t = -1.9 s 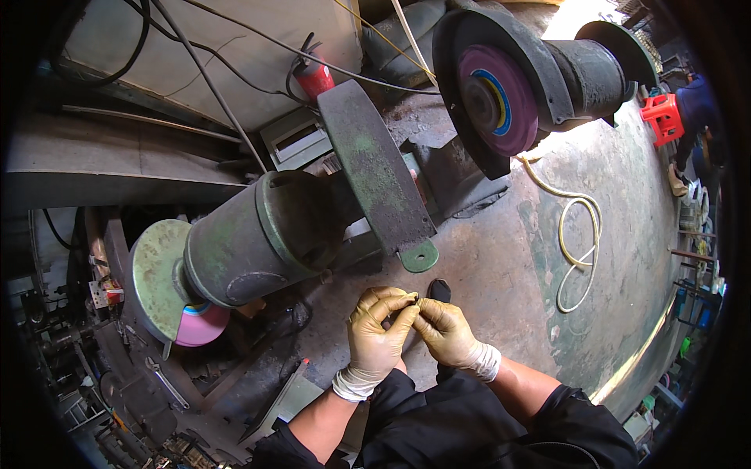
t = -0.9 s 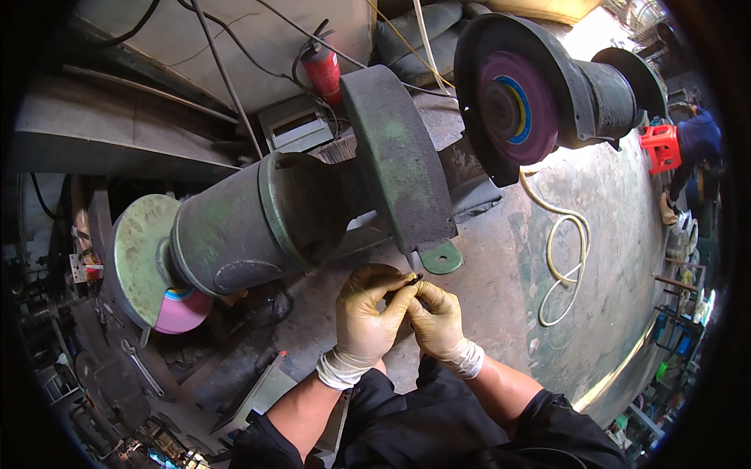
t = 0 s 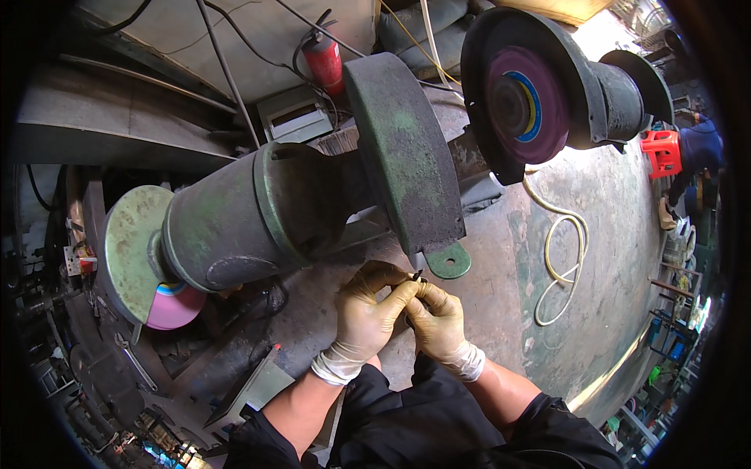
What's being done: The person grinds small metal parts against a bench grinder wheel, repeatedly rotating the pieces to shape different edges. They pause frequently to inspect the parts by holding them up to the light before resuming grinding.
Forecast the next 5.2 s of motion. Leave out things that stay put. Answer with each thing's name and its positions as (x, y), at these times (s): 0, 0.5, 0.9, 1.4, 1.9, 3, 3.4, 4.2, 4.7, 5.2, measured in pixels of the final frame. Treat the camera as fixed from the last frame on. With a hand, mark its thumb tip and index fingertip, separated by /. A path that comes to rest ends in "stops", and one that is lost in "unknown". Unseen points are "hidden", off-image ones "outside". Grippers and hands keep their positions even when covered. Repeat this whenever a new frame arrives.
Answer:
small black drill bit: (417, 277) (417, 277) (417, 276) (415, 275) (415, 302) (414, 296) (414, 298) (415, 286) (416, 278) (417, 274)
left hand: (410, 287)/(408, 281) (411, 288)/(409, 283) (410, 288)/(411, 284) (408, 284)/(411, 284) (415, 314)/(414, 301) (415, 304)/(412, 295) (412, 305)/(409, 297) (410, 296)/(406, 287) (411, 286)/(406, 278) (411, 283)/(406, 275)
right hand: (402, 301)/(398, 291) (404, 302)/(399, 294) (404, 301)/(399, 293) (403, 300)/(398, 292) (400, 321)/(408, 304) (405, 311)/(399, 298) (400, 316)/(396, 306) (401, 304)/(396, 295) (398, 296)/(394, 289) (398, 292)/(394, 288)

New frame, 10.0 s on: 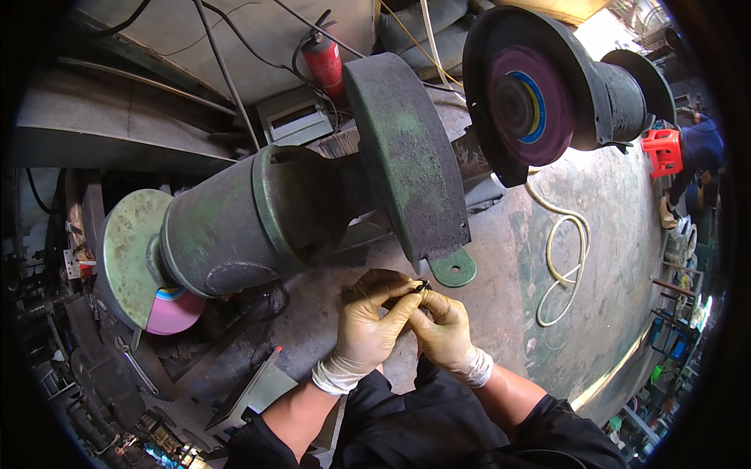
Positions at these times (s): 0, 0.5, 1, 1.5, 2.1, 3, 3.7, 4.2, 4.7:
small black drill bit: (421, 286) (419, 283) (419, 281) (418, 283) (418, 281) (504, 430) outside hidden hidden
left hand: (416, 300)/(416, 287) (413, 291)/(411, 282) (412, 289)/(410, 283) (412, 293)/(408, 288) (414, 292)/(411, 289) (499, 447)/(515, 453) unknown
right hand: (403, 311)/(400, 302) (399, 302)/(395, 291) (401, 303)/(395, 294) (404, 306)/(398, 298) (406, 305)/(399, 300) (466, 429)/(478, 420) outside/(489, 466) unknown

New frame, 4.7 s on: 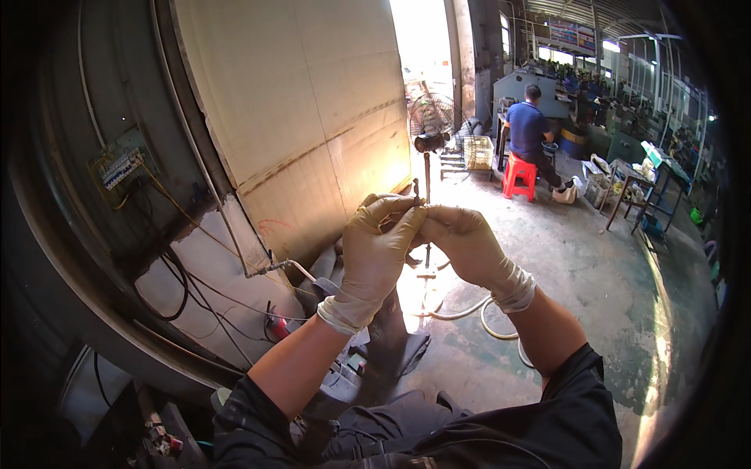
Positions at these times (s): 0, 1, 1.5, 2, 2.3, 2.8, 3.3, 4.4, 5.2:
small black drill bit: (417, 193) (361, 198) (360, 196) (364, 195) (359, 201) (353, 213) stops
left hand: (419, 211)/(420, 206) (364, 212)/(365, 211) (365, 209)/(367, 208) (369, 210)/(370, 208) (363, 214)/(365, 214) (356, 226)/(356, 227) (354, 225)/(354, 225) (360, 223)/(358, 223) (358, 225)/(361, 223)
right hand: (419, 224)/(406, 225) (367, 227)/(358, 229) (365, 228)/(359, 226) (365, 230)/(363, 224) (365, 235)/(356, 229) (359, 244)/(349, 240) (357, 242)/(347, 238) (359, 242)/(356, 234) (362, 243)/(351, 238)

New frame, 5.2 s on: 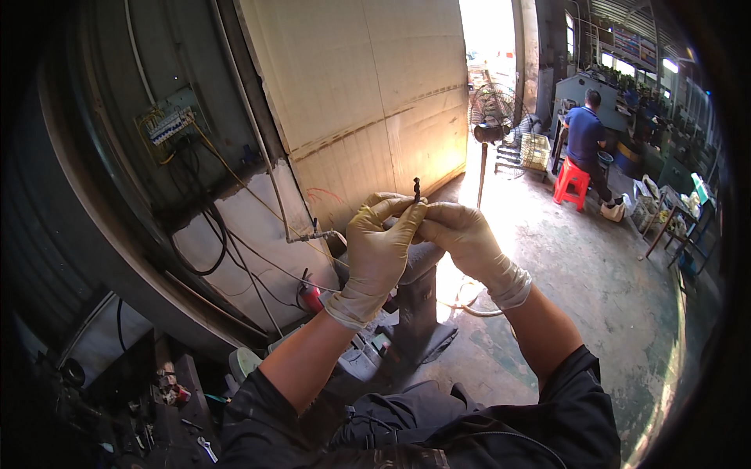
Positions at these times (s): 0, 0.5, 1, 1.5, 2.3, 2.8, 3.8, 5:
small black drill bit: (417, 191) (421, 189) (424, 187) (421, 188) (389, 370) (372, 366) stops
left hand: (419, 207)/(422, 205) (423, 206)/(426, 204) (426, 204)/(425, 203) (425, 204)/(424, 202) (384, 369)/(384, 366) (370, 369)/(368, 366) (366, 362)/(364, 360) (370, 365)/(369, 366)
right hand: (420, 226)/(408, 219) (423, 225)/(413, 216) (422, 225)/(416, 215) (419, 224)/(416, 214) (390, 385)/(388, 385) (370, 376)/(368, 377) stops

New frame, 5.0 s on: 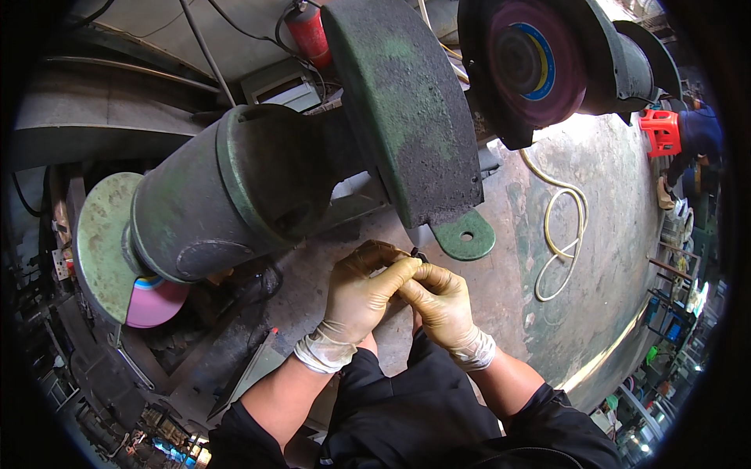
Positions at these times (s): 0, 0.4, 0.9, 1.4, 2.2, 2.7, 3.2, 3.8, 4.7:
small black drill bit: (415, 254) (414, 253) (412, 250) (548, 350) hidden hidden hidden hidden hidden
left hand: (410, 267)/(408, 267) (410, 265)/(407, 264) (409, 261)/(406, 262) (539, 388)/(559, 378) unknown
right hand: (400, 285)/(393, 281) (401, 283)/(393, 280) (400, 279)/(392, 277) (497, 387)/(496, 349) unknown

